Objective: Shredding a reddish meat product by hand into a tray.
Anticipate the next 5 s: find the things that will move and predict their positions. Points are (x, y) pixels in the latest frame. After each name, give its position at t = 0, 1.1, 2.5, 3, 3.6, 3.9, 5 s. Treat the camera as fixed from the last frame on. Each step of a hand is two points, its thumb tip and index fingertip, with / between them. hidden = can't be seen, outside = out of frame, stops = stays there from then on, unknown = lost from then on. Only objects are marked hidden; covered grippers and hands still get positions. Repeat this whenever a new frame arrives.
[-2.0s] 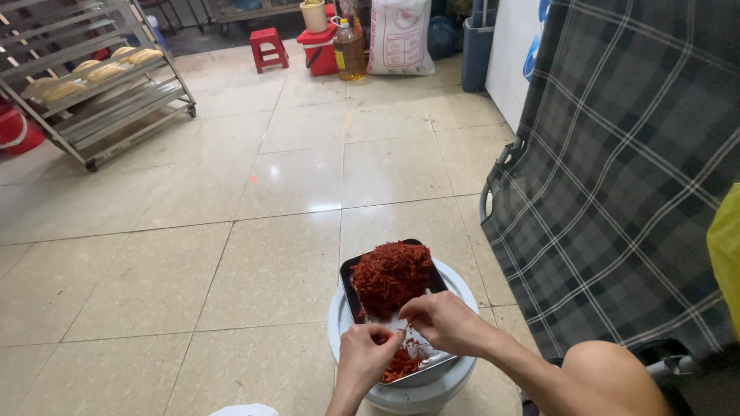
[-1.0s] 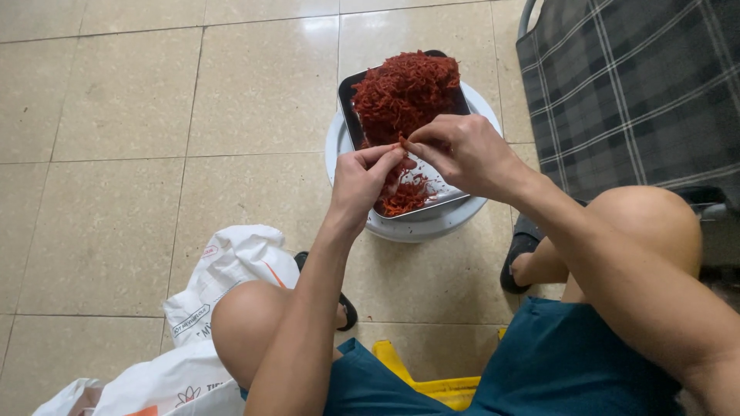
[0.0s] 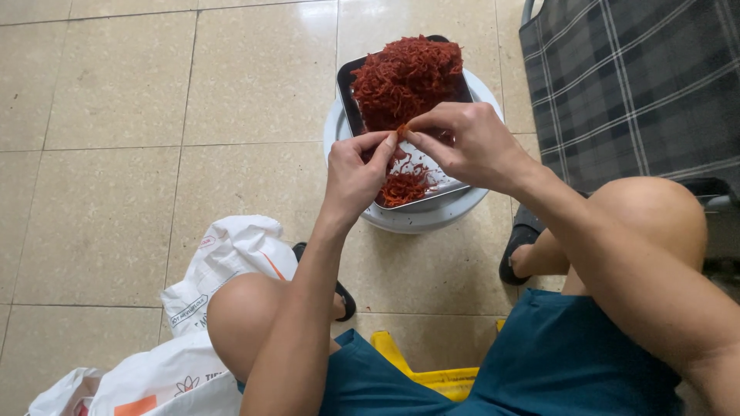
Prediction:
small clump of red shredded meat: (401, 133) (390, 130) (392, 166) (390, 163) (398, 143) (389, 145) (391, 159)
left hand: (393, 140)/(402, 135) (383, 138)/(385, 131) (406, 172)/(402, 167) (396, 169)/(399, 166) (393, 149)/(398, 142) (384, 150)/(388, 143) (374, 143)/(408, 151)
right hand: (410, 138)/(407, 132) (417, 125)/(415, 125) (435, 157)/(434, 162) (431, 164)/(431, 165) (410, 144)/(409, 140) (422, 130)/(420, 123) (421, 144)/(408, 136)

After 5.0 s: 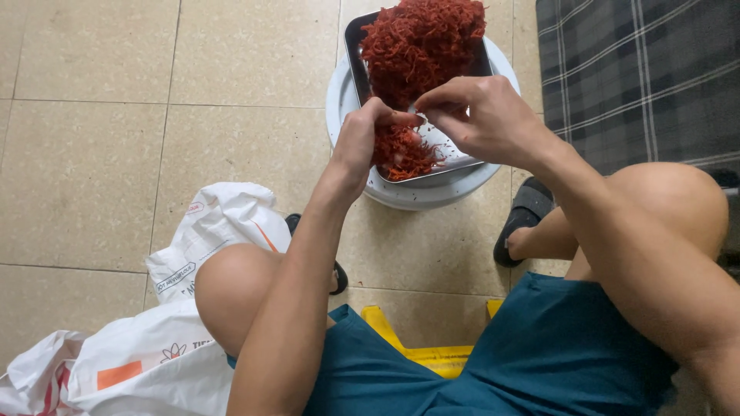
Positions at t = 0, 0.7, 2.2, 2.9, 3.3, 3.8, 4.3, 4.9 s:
small clump of red shredded meat: (399, 129) (395, 121) (390, 112) (403, 122) (404, 117) (401, 118) (408, 108) (415, 102)
left hand: (382, 110)/(418, 122) (389, 116)/(403, 89) (385, 109)/(402, 78) (397, 116)/(408, 65) (393, 116)/(403, 68) (392, 115)/(407, 71) (398, 109)/(416, 85) (418, 106)/(415, 95)
right hand: (433, 114)/(420, 106) (412, 116)/(408, 110) (410, 107)/(404, 106) (432, 88)/(430, 87) (423, 101)/(423, 95) (428, 101)/(426, 91) (422, 87)/(431, 100) (425, 94)/(428, 100)

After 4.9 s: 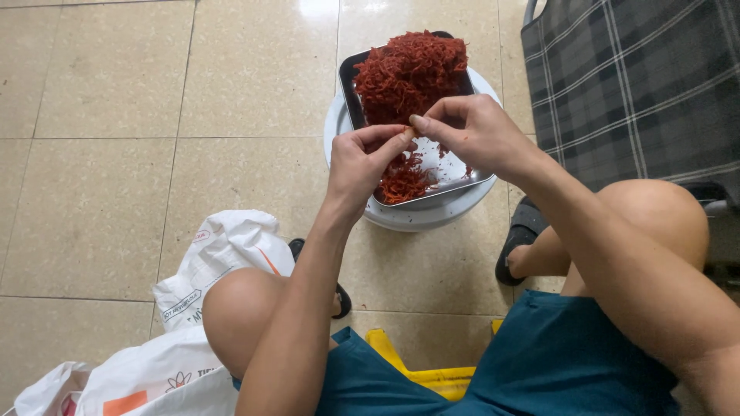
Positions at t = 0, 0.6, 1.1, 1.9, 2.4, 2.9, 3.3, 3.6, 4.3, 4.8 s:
small clump of red shredded meat: (408, 134) (413, 136) (412, 133) (407, 140) (408, 136) (409, 134) (407, 139) (405, 140) (397, 155) (403, 141)
left hand: (411, 138)/(408, 128) (412, 139)/(415, 130) (416, 137)/(417, 128) (409, 144)/(411, 134) (409, 144)/(407, 133) (406, 142)/(408, 133) (412, 143)/(410, 136) (400, 143)/(407, 137) (396, 119)/(407, 123) (400, 135)/(406, 123)
right hand: (417, 126)/(421, 132) (418, 124)/(422, 133) (417, 126)/(420, 132) (423, 114)/(426, 124) (426, 110)/(427, 122) (431, 109)/(427, 119) (414, 124)/(416, 126) (433, 110)/(430, 113) (420, 148)/(415, 135) (420, 123)/(419, 121)

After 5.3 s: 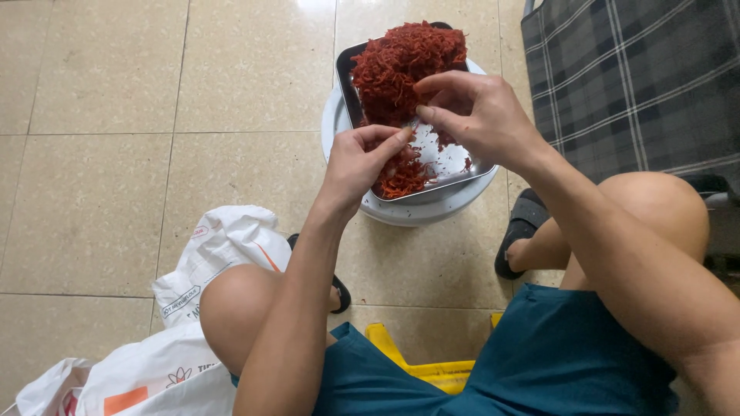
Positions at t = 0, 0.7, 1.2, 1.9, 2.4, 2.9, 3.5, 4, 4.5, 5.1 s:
small clump of red shredded meat: (405, 138) (393, 149) (394, 137) (396, 130) (398, 122) (406, 117) (396, 122) (408, 121) (404, 118) (410, 127)
left hand: (405, 136)/(411, 140) (387, 120)/(400, 140) (392, 120)/(394, 118) (385, 119)/(393, 115) (389, 121)/(398, 113) (401, 131)/(404, 124) (390, 131)/(395, 127) (403, 135)/(404, 129) (393, 133)/(394, 128) (401, 139)/(405, 136)
right hand: (423, 115)/(418, 90) (410, 135)/(411, 130) (406, 137)/(405, 132) (411, 118)/(414, 113) (401, 131)/(404, 123) (417, 114)/(413, 116) (440, 96)/(438, 93) (417, 124)/(420, 122) (420, 112)/(429, 128) (421, 112)/(422, 113)

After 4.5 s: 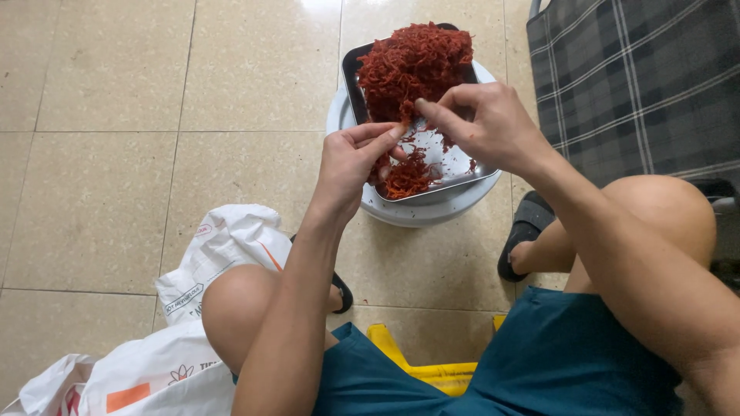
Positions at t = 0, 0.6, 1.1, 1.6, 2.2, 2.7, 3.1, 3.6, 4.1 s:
left hand: (396, 132)/(397, 127) (404, 138)/(408, 135) (404, 122)/(402, 136) (411, 137)/(414, 131) (406, 134)/(404, 125) (411, 133)/(408, 126) (404, 131)/(407, 125) (403, 135)/(406, 129) (390, 129)/(398, 124)
right hand: (424, 111)/(432, 127) (424, 111)/(425, 112) (424, 115)/(426, 116) (438, 102)/(431, 67) (431, 103)/(429, 104) (424, 122)/(421, 121) (433, 106)/(434, 105) (422, 126)/(419, 126) (419, 130)/(419, 129)

